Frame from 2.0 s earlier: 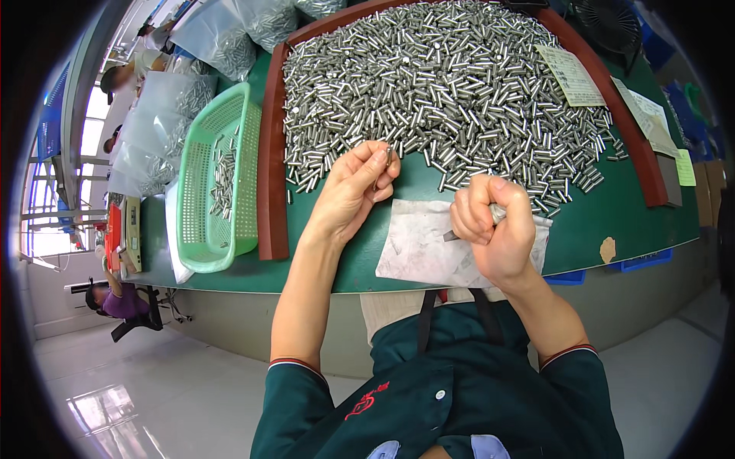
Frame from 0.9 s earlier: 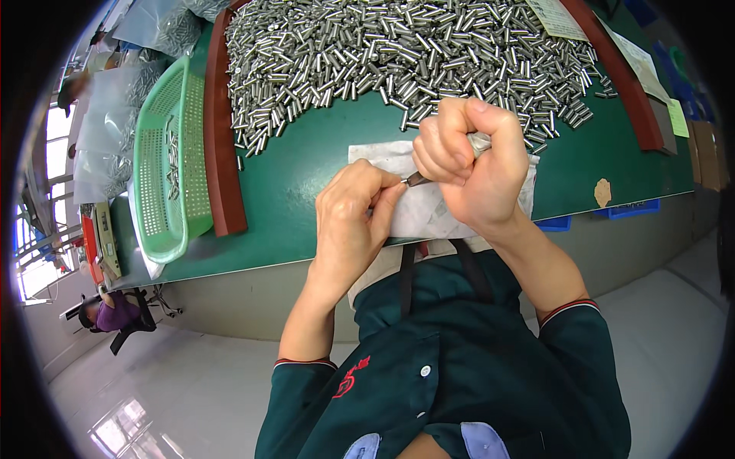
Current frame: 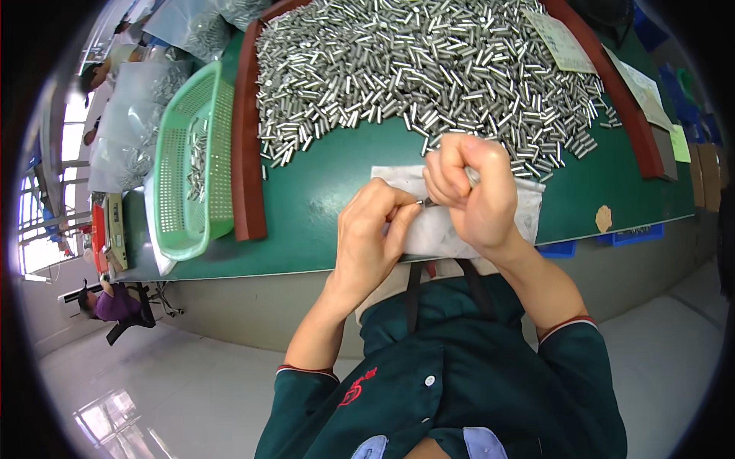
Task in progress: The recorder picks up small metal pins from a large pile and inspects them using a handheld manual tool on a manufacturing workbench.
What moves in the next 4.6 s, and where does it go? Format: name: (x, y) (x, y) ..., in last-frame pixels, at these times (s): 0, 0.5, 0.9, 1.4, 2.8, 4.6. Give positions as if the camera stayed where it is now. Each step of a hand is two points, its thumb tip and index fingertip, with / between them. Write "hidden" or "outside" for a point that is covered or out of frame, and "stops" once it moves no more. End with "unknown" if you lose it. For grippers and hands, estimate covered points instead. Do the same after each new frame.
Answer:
small steel pin: (418, 203) (364, 175) hidden hidden hidden hidden
small steel pin: hidden hidden hidden (371, 132) (363, 123) (416, 203)
left hand: (407, 207)/(403, 205) (347, 164)/(368, 165) (374, 122)/(362, 119) (369, 142)/(354, 139) (357, 117)/(373, 120) (407, 209)/(400, 210)

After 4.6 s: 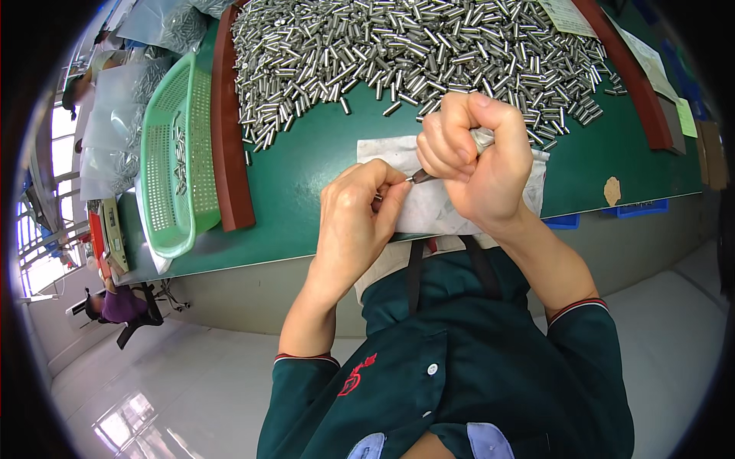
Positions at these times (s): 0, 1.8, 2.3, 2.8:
small steel pin: (408, 179) (341, 111) (330, 102) (319, 97)
left hand: (399, 186)/(391, 188) (333, 108)/(341, 114) (319, 100)/(335, 106) (311, 94)/(337, 92)

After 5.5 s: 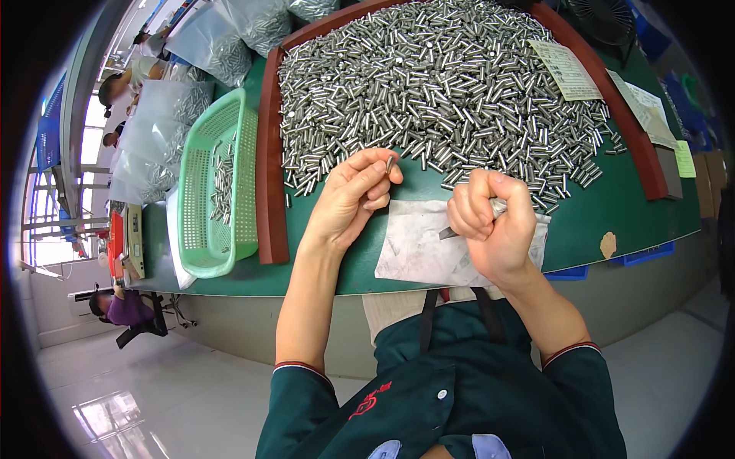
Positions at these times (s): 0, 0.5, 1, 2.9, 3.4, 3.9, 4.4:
left hand: (377, 162)/(392, 156) (401, 155)/(397, 149) (387, 157)/(386, 160) (363, 161)/(376, 169) (213, 171)/(225, 172) (346, 159)/(343, 151) (395, 157)/(391, 153)

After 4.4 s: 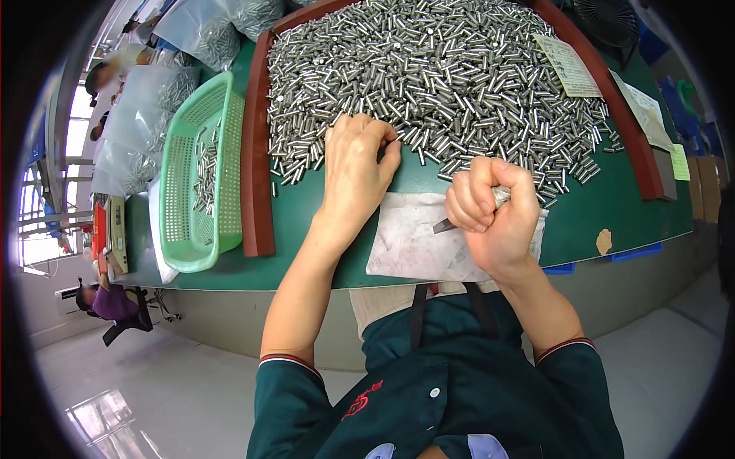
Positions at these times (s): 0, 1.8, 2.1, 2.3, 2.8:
left hand: (390, 145)/(386, 141) (367, 141)/(366, 138) (359, 137)/(368, 135) (354, 130)/(368, 136) (386, 142)/(379, 138)

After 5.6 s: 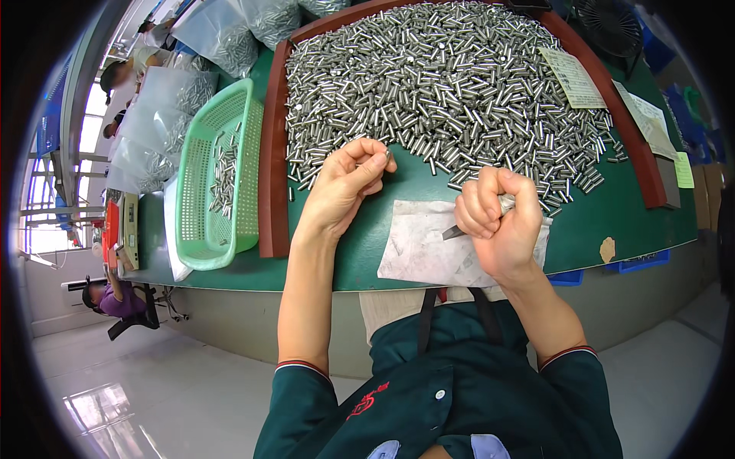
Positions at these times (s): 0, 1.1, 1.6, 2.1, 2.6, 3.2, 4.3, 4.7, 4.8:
small steel pin: (387, 157) (436, 232) (435, 232) (435, 232) (435, 232) (385, 216) hidden hidden hidden
left hand: (380, 155)/(384, 157) (424, 239)/(418, 238) (425, 238)/(416, 239) (425, 238)/(418, 239) (424, 238)/(420, 238) (385, 219)/(389, 216) (308, 198)/(333, 195) (236, 159)/(225, 144) (311, 155)/(309, 143)
right hand: (499, 172)/(496, 215) (499, 171)/(497, 217) (498, 171)/(494, 217) (491, 173)/(489, 219) (472, 182)/(477, 226) (477, 185)/(480, 227) (485, 176)/(483, 220) stops

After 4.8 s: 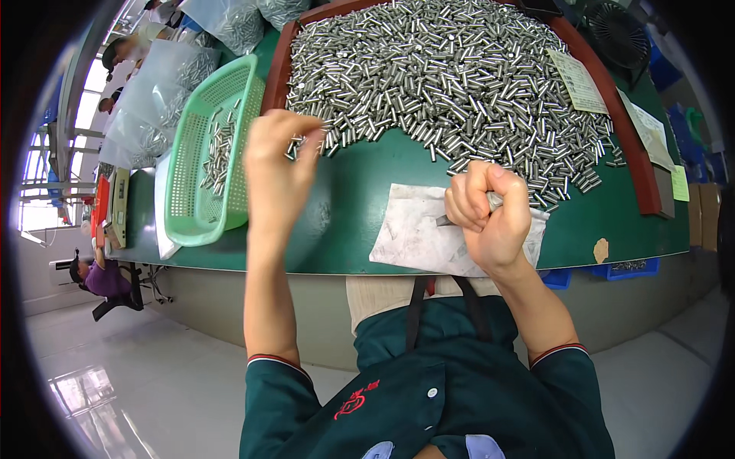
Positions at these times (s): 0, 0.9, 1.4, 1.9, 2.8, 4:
metal scraper tool with wrapped handle: (470, 211) (473, 210) (486, 214) (501, 219) (524, 235) (493, 218)
left hand: (313, 134)/(312, 122) (383, 140)/(387, 135) (330, 200)/(330, 185) (217, 326)/(213, 325) (462, 185)/(469, 177) (401, 167)/(407, 163)

